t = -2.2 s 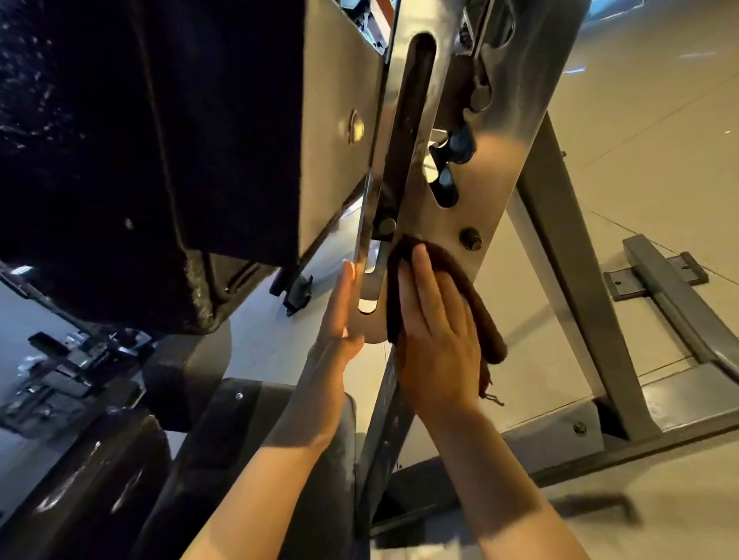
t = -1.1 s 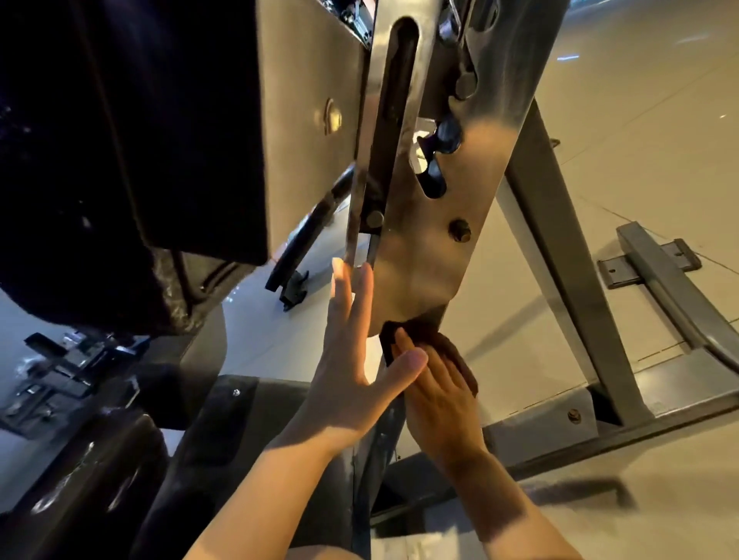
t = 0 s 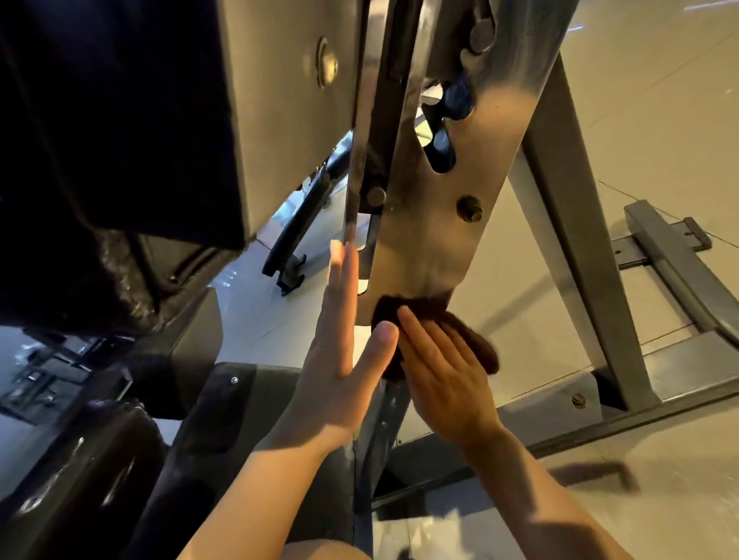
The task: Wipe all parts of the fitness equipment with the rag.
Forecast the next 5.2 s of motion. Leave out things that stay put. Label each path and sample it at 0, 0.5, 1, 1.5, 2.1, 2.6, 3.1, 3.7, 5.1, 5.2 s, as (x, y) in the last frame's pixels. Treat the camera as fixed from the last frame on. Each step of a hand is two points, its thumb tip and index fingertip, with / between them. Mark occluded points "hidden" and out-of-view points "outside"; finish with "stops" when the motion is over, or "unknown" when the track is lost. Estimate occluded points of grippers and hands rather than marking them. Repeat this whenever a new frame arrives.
dark reddish-brown rag: (432, 330) (456, 323) (458, 316) (442, 217) (268, 262) (114, 370) (254, 524) (202, 547) (337, 442) (350, 430)
left hand: (396, 318)/(351, 236) (408, 322)/(359, 237) (440, 340)/(368, 230) (277, 390)/(238, 319) unknown
right hand: (409, 362)/(394, 320) (411, 343)/(412, 300) (405, 342)/(402, 289) (385, 260)/(364, 151) (313, 306)/(134, 140) (106, 404)/(46, 176) (262, 496)/(220, 410) outside/(158, 454) (359, 426)/(352, 392) (370, 423)/(381, 423)

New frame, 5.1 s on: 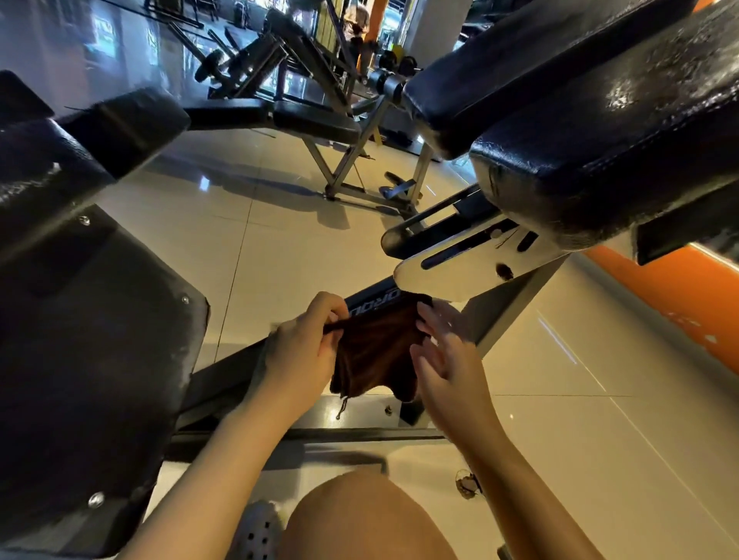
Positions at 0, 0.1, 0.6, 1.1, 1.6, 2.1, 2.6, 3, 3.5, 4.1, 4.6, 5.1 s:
dark reddish-brown rag: (379, 349) (372, 347) (348, 319) (340, 320) (356, 314) (243, 362) (314, 336) (243, 365) (343, 325) (214, 373) (378, 307) (309, 342)
left hand: (340, 325)/(344, 305) (335, 335)/(345, 324) (318, 316)/(322, 304) (246, 380)/(244, 368) (245, 386)/(235, 370) (179, 447)/(174, 430) (138, 483)/(127, 459) (138, 479)/(129, 450) (134, 477)/(115, 463) (135, 480)/(118, 460) (248, 396)/(241, 370) (265, 391)/(249, 358)
right hand: (409, 346)/(405, 323) (394, 349)/(389, 353) (346, 350)/(355, 321) (321, 357)/(320, 321) (351, 354)/(323, 313) (226, 394)/(213, 355) (304, 356)/(292, 325) (230, 399)/(208, 360) (327, 341)/(322, 313) (205, 413)/(188, 373) (376, 329)/(366, 296) (296, 357)/(288, 340)

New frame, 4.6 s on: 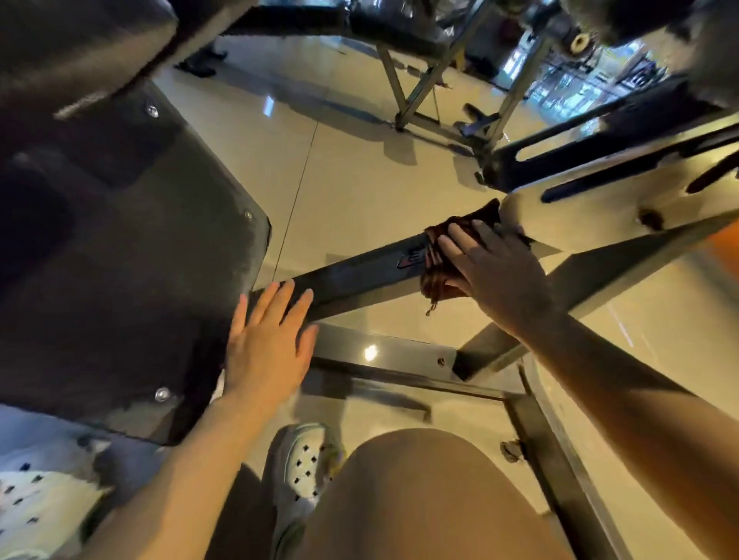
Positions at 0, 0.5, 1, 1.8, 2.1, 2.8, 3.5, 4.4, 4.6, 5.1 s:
dark reddish-brown rag: (464, 248) (376, 278) (473, 247) (275, 298) (375, 276) (277, 301) (506, 280) (252, 361) (201, 352) (207, 474)
left hand: (311, 324)/(304, 295) (327, 322)/(313, 284) (354, 304)/(331, 285) (205, 383)/(194, 359) (208, 381)/(195, 362) (210, 381)/(197, 359) (388, 267)/(399, 293) (289, 145)/(324, 102) (308, 191)/(354, 153) (316, 332)/(362, 292)
right hand: (457, 274)/(452, 233) (361, 292)/(354, 272) (475, 265)/(460, 240) (252, 330)/(240, 290) (354, 295)/(361, 269) (270, 330)/(247, 295) (505, 261)/(492, 259) (295, 379)/(259, 232) (383, 249)/(377, 81) (352, 369)/(384, 374)

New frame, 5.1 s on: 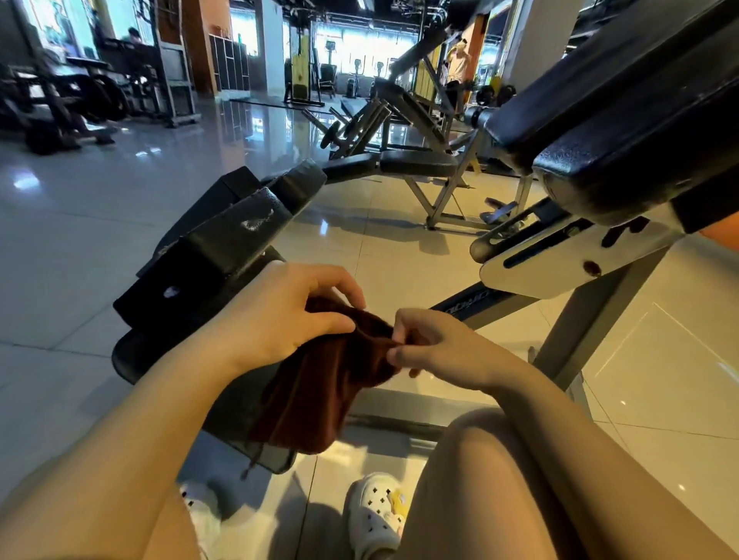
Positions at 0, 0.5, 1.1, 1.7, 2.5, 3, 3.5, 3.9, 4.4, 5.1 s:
dark reddish-brown rag: (323, 381) (353, 366) (493, 364) (544, 286) (518, 298) (543, 311) (601, 342) (621, 235) (619, 271) (563, 281)
left hand: (357, 321)/(370, 304) (343, 356)/(351, 329) (474, 324)/(471, 320) (501, 268)/(499, 247) (465, 300)/(476, 266) (522, 296)/(531, 286) (612, 246)/(642, 236) (613, 181)/(615, 134) (609, 200)/(619, 188) (541, 220)/(547, 207)
right hand: (377, 350)/(390, 349) (394, 318)/(398, 314) (538, 322)/(539, 321) (528, 263)/(562, 246) (490, 297)/(513, 263) (565, 276)/(592, 238) (657, 272)/(678, 259) (708, 185)/(687, 177) (720, 201)/(696, 203) (633, 212)/(636, 186)

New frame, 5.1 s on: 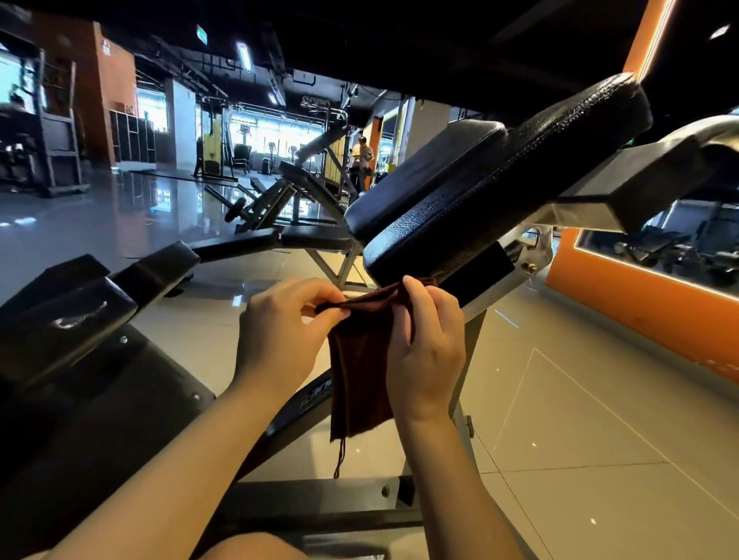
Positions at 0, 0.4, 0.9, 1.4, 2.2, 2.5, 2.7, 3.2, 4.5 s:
dark reddish-brown rag: (365, 358) (254, 377) (109, 530) (63, 483) (84, 414) (148, 462) (69, 405) (163, 443) (150, 493)
left hand: (343, 307)/(345, 296) (244, 337)/(249, 321) (103, 495)/(120, 482) outside outside outside outside outside outside
right hand: (407, 298)/(411, 277) (300, 326)/(291, 314) (163, 496)/(153, 469) outside/(29, 460) (38, 424)/(63, 391) (118, 449)/(145, 428) outside/(5, 386) (142, 423)/(166, 415) (121, 486)/(149, 466)

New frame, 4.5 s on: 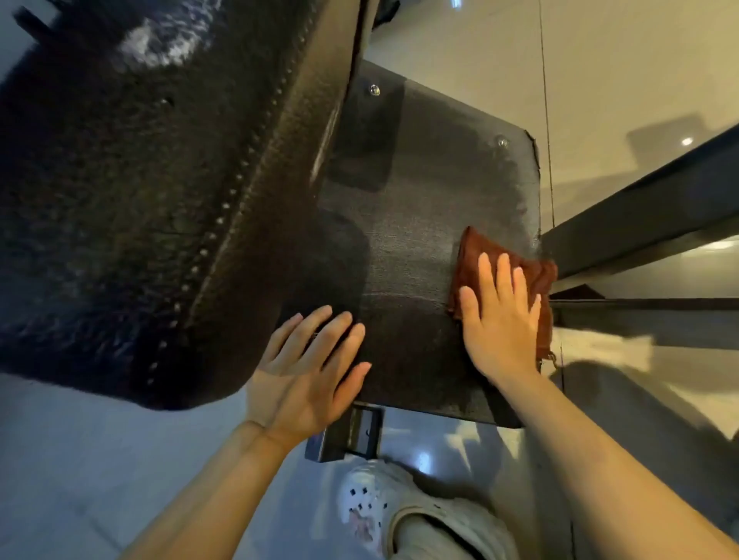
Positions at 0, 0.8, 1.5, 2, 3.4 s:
dark reddish-brown rag: (503, 289) (507, 320) (500, 366) (475, 396) (343, 345)
left hand: (357, 349)/(350, 319) (310, 454)/(306, 382) (351, 383)/(358, 337) (351, 384)/(369, 344) (300, 462)/(288, 416)
right hand: (467, 286)/(485, 255) (470, 316)/(485, 284) (469, 354)/(499, 323) (439, 397)/(458, 356) (298, 384)/(291, 337)

